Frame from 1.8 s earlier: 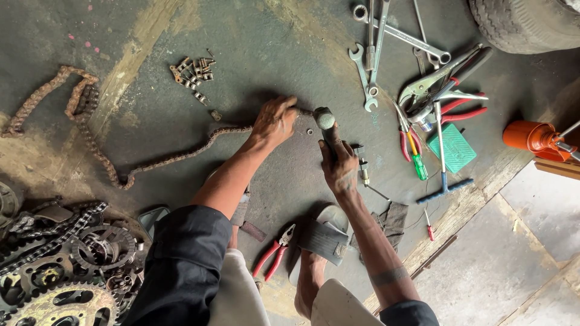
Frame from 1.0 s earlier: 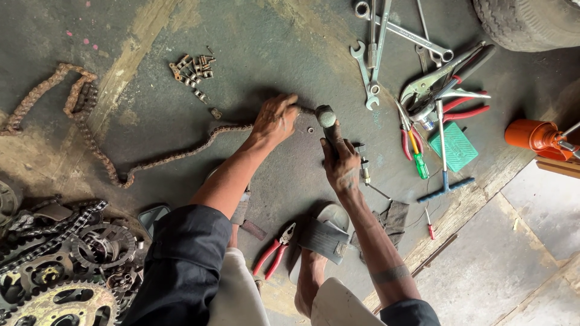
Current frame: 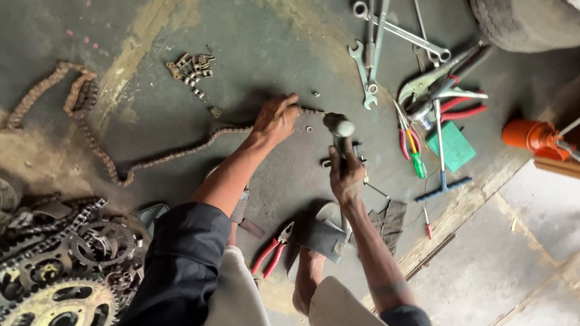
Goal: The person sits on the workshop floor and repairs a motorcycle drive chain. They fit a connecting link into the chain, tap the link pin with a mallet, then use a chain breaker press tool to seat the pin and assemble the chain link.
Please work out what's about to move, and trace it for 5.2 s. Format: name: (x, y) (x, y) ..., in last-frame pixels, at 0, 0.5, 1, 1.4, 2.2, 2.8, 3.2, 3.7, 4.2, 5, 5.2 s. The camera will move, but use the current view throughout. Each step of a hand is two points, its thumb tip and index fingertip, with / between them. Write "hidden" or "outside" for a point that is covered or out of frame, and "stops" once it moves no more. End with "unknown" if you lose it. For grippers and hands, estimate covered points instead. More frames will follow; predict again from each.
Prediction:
steel hammer: (343, 140) (340, 127) (349, 132) (355, 145) stops
left hand: (288, 115)/(289, 116) (291, 117)/(294, 111) (292, 115)/(292, 113) (297, 114)/(298, 105) (301, 106)/(303, 101) (301, 107)/(302, 101) (301, 110)/(298, 100) (292, 114)/(291, 115) (292, 114)/(290, 115) (293, 112)/(298, 107) (295, 111)/(298, 107)
right hand: (332, 150)/(345, 133) (332, 142)/(349, 123) (348, 141)/(350, 130) (326, 96)/(316, 92) (319, 114)/(318, 107) (322, 109)/(323, 103) (326, 111)/(324, 106) (328, 110)/(328, 105) (324, 114)/(326, 108) (327, 119)/(327, 109) (339, 139)/(359, 125)

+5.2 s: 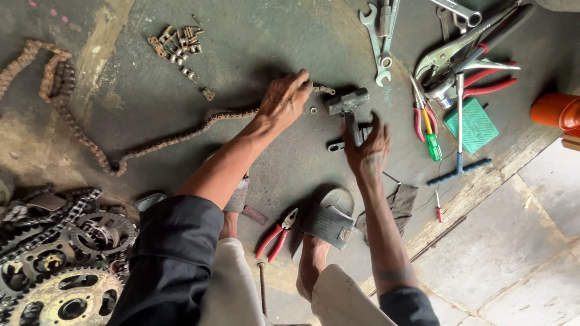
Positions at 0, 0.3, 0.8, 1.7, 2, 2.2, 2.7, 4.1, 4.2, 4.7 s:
steel hammer: (353, 127) (351, 126) (347, 116) (335, 114) (339, 114) (339, 114) (333, 113) (330, 113) (338, 117) (335, 107)
left hand: (299, 89)/(303, 84) (299, 88)/(298, 89) (301, 91)/(304, 87) (299, 90)/(301, 84) (297, 89)/(299, 88) (297, 88)/(298, 91) (296, 88)/(296, 91) (300, 93)/(300, 87) (298, 95)/(298, 99) (300, 89)/(298, 97)
right hand: (348, 123)/(371, 108) (347, 138)/(359, 129) (339, 127)/(362, 104) (327, 129)/(337, 110) (329, 130)/(344, 108) (331, 129)/(347, 108) (327, 129)/(339, 106) (331, 130)/(338, 112) (331, 130)/(341, 108) (328, 125)/(337, 106)

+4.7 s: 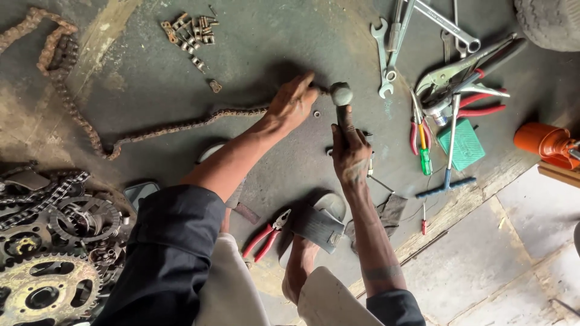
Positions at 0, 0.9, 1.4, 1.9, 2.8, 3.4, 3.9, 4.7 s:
steel hammer: (343, 112) (417, 141) (361, 116) (344, 115) (360, 118) (400, 118) (361, 121) (345, 129)
left hand: (307, 91)/(303, 98) (310, 89)/(309, 89) (311, 91)/(308, 89) (308, 92)/(303, 97) (305, 95)/(301, 98) (312, 91)/(310, 85) (311, 95)/(305, 96) (310, 89)/(306, 89)
right hand: (334, 129)/(344, 112) (380, 145)/(378, 143) (351, 130)/(368, 112) (335, 131)/(347, 110) (348, 133)/(365, 114) (371, 133)/(375, 127) (349, 134)/(364, 115) (336, 140)/(351, 123)

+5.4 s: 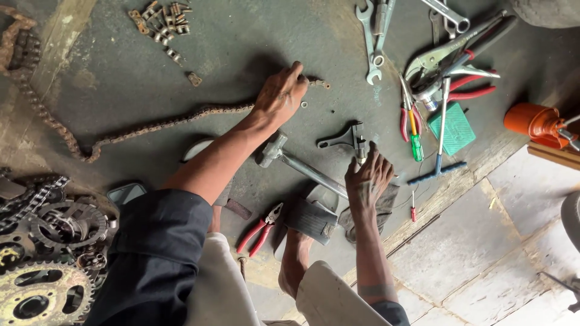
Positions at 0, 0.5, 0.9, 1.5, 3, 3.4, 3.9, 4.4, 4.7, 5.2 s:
dark chain breaker body: (347, 139) (350, 140) (349, 140) (340, 119) (340, 118) (340, 119) (335, 120) (332, 120) (331, 128) (349, 151)
chain breaker screw with T-handle: (361, 154) (365, 158) (359, 153) (356, 131) (363, 129) (355, 130) (357, 132) (352, 134) (357, 149) (382, 136)
left hand: (297, 83)/(294, 82) (296, 84)/(300, 71) (340, 153)/(342, 138) (322, 119)/(313, 125) (321, 121)/(315, 129) (321, 121)/(311, 132) (318, 124)/(306, 137) (319, 125)/(314, 134) (327, 131)/(318, 140) (339, 150)/(345, 143)
right hand: (358, 158)/(373, 144) (365, 163)/(362, 161) (372, 159)/(363, 145) (343, 156)/(345, 137) (368, 147)/(371, 150) (332, 152)/(339, 149) (364, 126)/(367, 110) (362, 141)/(363, 130) (348, 153)/(344, 138) (377, 139)/(378, 129)

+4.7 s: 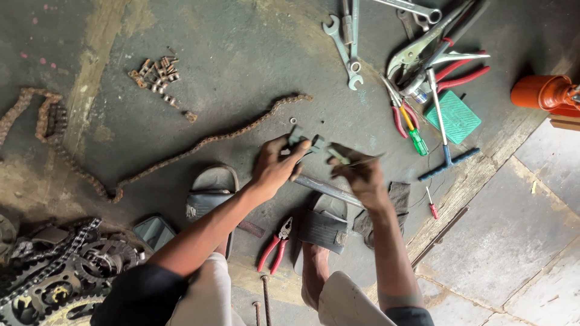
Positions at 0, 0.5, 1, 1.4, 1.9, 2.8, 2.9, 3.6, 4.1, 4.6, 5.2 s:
steel hammer: (310, 183) (310, 183) (310, 183) (310, 183) (310, 183) (310, 183) (310, 183) (310, 183) (305, 173) (329, 125) (327, 128)
dark chain breaker body: (304, 142) (340, 161) (323, 150) stops
chain breaker screw with T-handle: (341, 157) (366, 141) (334, 108) (305, 83) (299, 92) (298, 100) (299, 99) (305, 101) (308, 103) (308, 98) (305, 99)
left hand: (308, 146)/(305, 155) (336, 161)/(341, 154) (290, 106)/(285, 85) (293, 108)/(288, 92) (283, 104)/(292, 97) (304, 109)/(301, 92) (304, 111)/(297, 95) (305, 109)/(300, 92) (302, 107)/(300, 92) (300, 109)/(308, 92) (301, 107)/(303, 93)
right hand: (332, 162)/(329, 149) (361, 145)/(363, 135) (321, 108)/(325, 105) (297, 91)/(303, 81) (294, 98)/(299, 88) (297, 104)/(295, 91) (297, 106)/(294, 91) (296, 146)/(310, 129) (300, 186)/(305, 174) (320, 142)/(338, 116) (318, 144)/(333, 119)

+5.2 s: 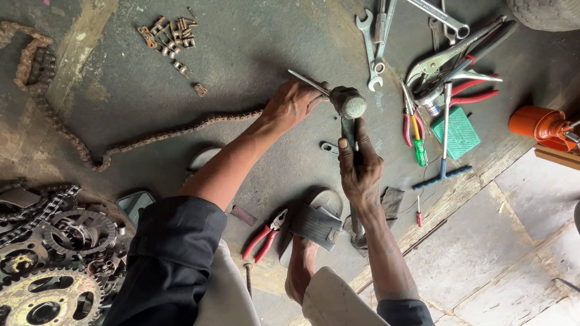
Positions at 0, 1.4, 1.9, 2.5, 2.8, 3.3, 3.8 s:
steel hammer: (349, 127) (383, 153) (381, 152) (380, 153) (381, 151) (357, 134) (374, 143)
chain breaker screw with T-handle: (324, 91) (310, 93) (315, 87) (316, 75) (319, 89) (325, 87) (327, 89)
left hand: (318, 99)/(323, 84) (320, 107)/(315, 106) (327, 99)/(322, 101) (325, 88)/(316, 89) (326, 96)/(325, 87) (318, 95)/(325, 80) (323, 92)/(324, 84)
right hand: (341, 144)/(359, 119) (376, 159)/(395, 149) (372, 158)/(389, 149) (370, 159)/(388, 149) (371, 158)/(390, 148) (348, 152)/(367, 124) (354, 149)/(357, 140)

